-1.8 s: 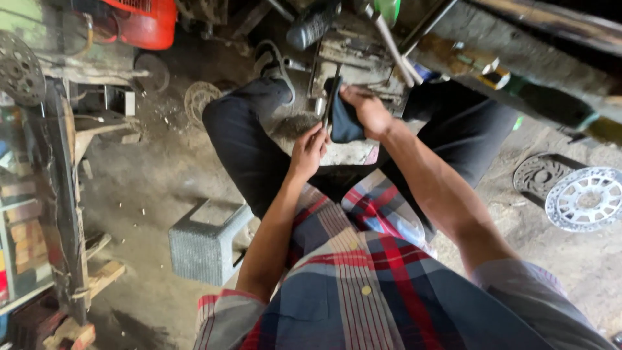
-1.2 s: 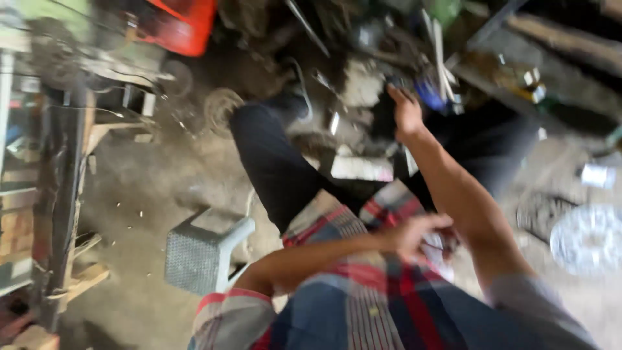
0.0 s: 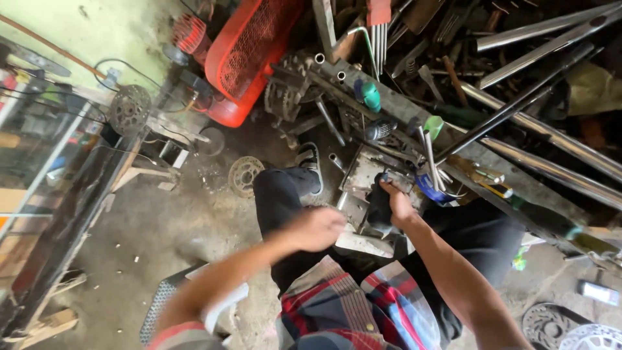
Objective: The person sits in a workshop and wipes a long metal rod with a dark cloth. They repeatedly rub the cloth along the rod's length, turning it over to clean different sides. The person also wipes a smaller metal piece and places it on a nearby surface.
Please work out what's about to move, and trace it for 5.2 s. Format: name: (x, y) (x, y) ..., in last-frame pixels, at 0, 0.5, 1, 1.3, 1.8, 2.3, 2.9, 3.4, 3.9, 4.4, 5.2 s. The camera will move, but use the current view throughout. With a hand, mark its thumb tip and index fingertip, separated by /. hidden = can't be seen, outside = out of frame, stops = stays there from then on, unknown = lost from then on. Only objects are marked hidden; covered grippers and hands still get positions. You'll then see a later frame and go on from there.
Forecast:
dark blue-grey cloth: (380, 204) (380, 204) (373, 201) (363, 217) (364, 215) (357, 216) (353, 204) (365, 210) (354, 211) (342, 217) (390, 217)
metal T-handle socket wrench: (366, 222) (368, 218) (380, 220) (351, 213) (359, 210) (352, 211) (350, 199) (343, 198) (348, 206) (345, 227) (366, 222)
left hand: (342, 228)/(341, 232) (110, 207)/(93, 203) (286, 184)/(281, 180) (343, 211)/(343, 206) (349, 217)/(347, 217) (341, 216)/(344, 229) (339, 208)/(343, 220) (326, 201)/(328, 213) (335, 205)/(339, 216) (340, 207)/(339, 211) (344, 218)/(340, 217)
right hand: (382, 180)/(381, 185) (380, 181)/(376, 184) (369, 202)/(367, 198) (360, 221)/(357, 214) (359, 220)/(361, 213) (352, 221)/(358, 212) (345, 208)/(348, 198) (358, 216)/(364, 204) (347, 215)/(347, 209) (342, 223)/(342, 213) (388, 222)/(387, 211)

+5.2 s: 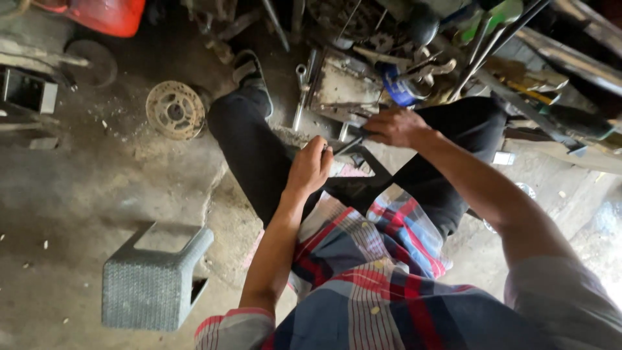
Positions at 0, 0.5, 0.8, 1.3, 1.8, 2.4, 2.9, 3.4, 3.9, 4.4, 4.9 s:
dark blue-grey cloth: (367, 133) (362, 132) (377, 132) (367, 137) (360, 111) (359, 114) (362, 121) (356, 130) (352, 126) (362, 107) (363, 108)
metal T-handle socket wrench: (348, 146) (337, 144) (326, 134) (335, 136) (351, 123) (341, 118) (337, 102) (339, 115) (348, 110) (362, 93) (369, 88)
left hand: (329, 148)/(323, 148) (310, 142)/(313, 143) (276, 135)/(286, 147) (300, 139)/(307, 149) (336, 131)/(334, 132) (346, 109)/(341, 113) (342, 104)/(337, 110) (343, 120)/(327, 109) (334, 128)/(327, 121) (334, 185)/(335, 178) (344, 192)/(337, 188)
right hand: (367, 140)/(363, 128) (365, 141)/(364, 125) (382, 111)/(380, 120) (368, 115)/(362, 125) (362, 95)/(362, 99) (373, 114)/(363, 79) (356, 137)/(355, 102) (349, 137)/(348, 105) (347, 126)/(347, 112) (359, 97)/(364, 88) (359, 100)/(364, 90)

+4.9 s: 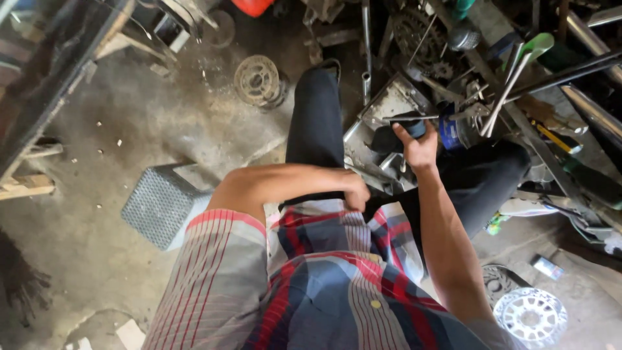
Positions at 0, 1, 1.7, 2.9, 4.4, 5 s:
dark blue-grey cloth: (397, 135) (396, 144) (385, 160) (391, 144) (393, 144) (399, 140)
metal T-handle socket wrench: (408, 121) (398, 131) (385, 147) (375, 125) (365, 121) (330, 98)
left hand: (352, 211)/(348, 206) (378, 167)/(372, 163) (374, 150)/(373, 146) (352, 113)/(352, 120) (372, 125)/(375, 122) (330, 95)/(335, 98)
right hand: (396, 126)/(404, 121) (390, 139)/(401, 135) (375, 164)/(377, 152) (380, 148)/(387, 143) (393, 122)/(388, 133) (414, 126)/(409, 123)

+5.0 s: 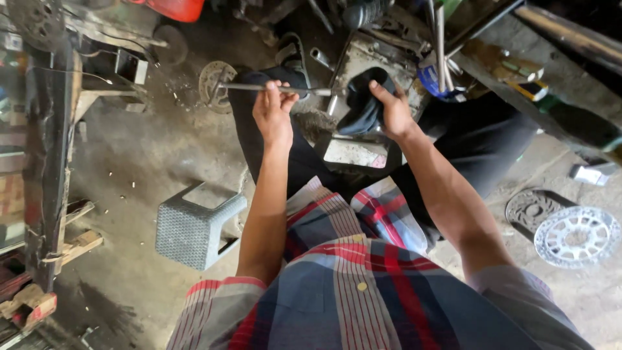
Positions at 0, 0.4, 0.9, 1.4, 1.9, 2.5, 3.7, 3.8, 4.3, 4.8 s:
dark blue-grey cloth: (365, 101) (359, 106) (354, 105) (357, 104) (360, 105) (356, 105) (338, 116) (337, 122) (357, 103) (346, 125)
metal T-handle socket wrench: (274, 88) (280, 92) (305, 95) (279, 97) (275, 97) (277, 96) (272, 103) (272, 104) (275, 97) (313, 90)
left hand: (271, 86)/(280, 85) (283, 89)/(289, 86) (309, 90)/(311, 90) (277, 93)/(282, 90) (273, 93)/(279, 90) (277, 93)/(283, 89) (265, 91)/(274, 102) (264, 91)/(274, 104) (262, 87)/(272, 97) (325, 95)/(325, 93)
right hand: (374, 81)/(370, 77) (367, 91)/(353, 82) (352, 109)/(351, 81) (363, 90)/(354, 84) (375, 86)/(350, 84) (373, 84)/(348, 85) (336, 139)/(326, 103) (333, 142)/(321, 106) (375, 84)/(344, 86) (335, 113)/(333, 106)

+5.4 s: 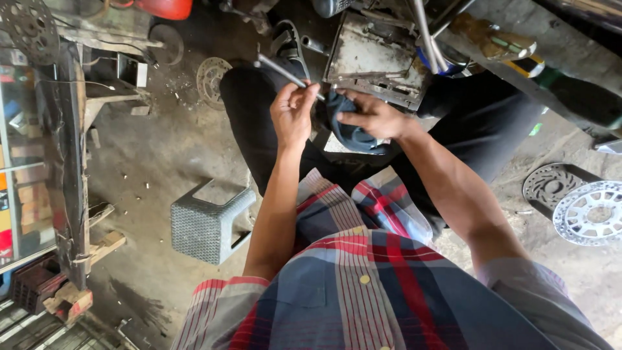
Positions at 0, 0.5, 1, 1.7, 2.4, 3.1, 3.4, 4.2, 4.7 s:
metal T-handle socket wrench: (301, 84) (311, 87) (308, 91) (307, 97) (299, 105) (295, 111) (289, 108) (284, 103) (291, 95)
left hand: (316, 90)/(311, 83) (317, 92)/(318, 80) (307, 94)/(304, 77) (274, 96)/(241, 72) (259, 105)/(266, 114) (259, 121)/(261, 131) (253, 120)/(256, 115) (283, 102)/(294, 102) (298, 103)/(308, 104)
right hand: (338, 121)/(335, 92) (344, 117)/(340, 115) (342, 116)/(342, 115) (346, 116)/(342, 112) (348, 97)/(347, 101) (350, 86)/(338, 96) (346, 93)/(341, 97) (336, 134)/(333, 117) (354, 115)/(342, 93)

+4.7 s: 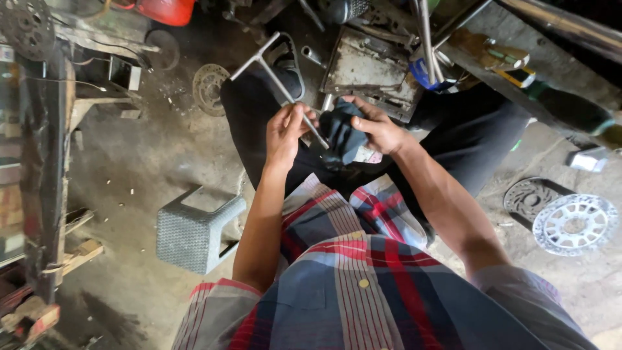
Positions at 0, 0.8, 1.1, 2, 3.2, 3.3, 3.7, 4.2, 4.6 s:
dark blue-grey cloth: (342, 131) (325, 133) (336, 138) (335, 126) (330, 132) (334, 133) (367, 101) (360, 98) (355, 120)
metal T-handle socket wrench: (292, 101) (298, 91) (318, 98) (339, 97) (349, 101) (351, 103) (343, 135) (351, 122) (344, 134)
left hand: (298, 109)/(308, 110) (309, 110)/(310, 107) (311, 118)/(309, 121) (317, 146)/(307, 139) (308, 145)/(315, 150) (310, 144)/(318, 151) (318, 172)/(314, 175) (351, 144)/(347, 136) (331, 150)/(330, 170)
right hand: (353, 121)/(340, 102) (312, 149)/(318, 113) (330, 131)/(323, 131) (338, 124)/(325, 118) (325, 136)/(314, 131) (325, 137)/(319, 133) (370, 85)/(360, 88) (358, 93)/(354, 95) (350, 114)/(358, 105)

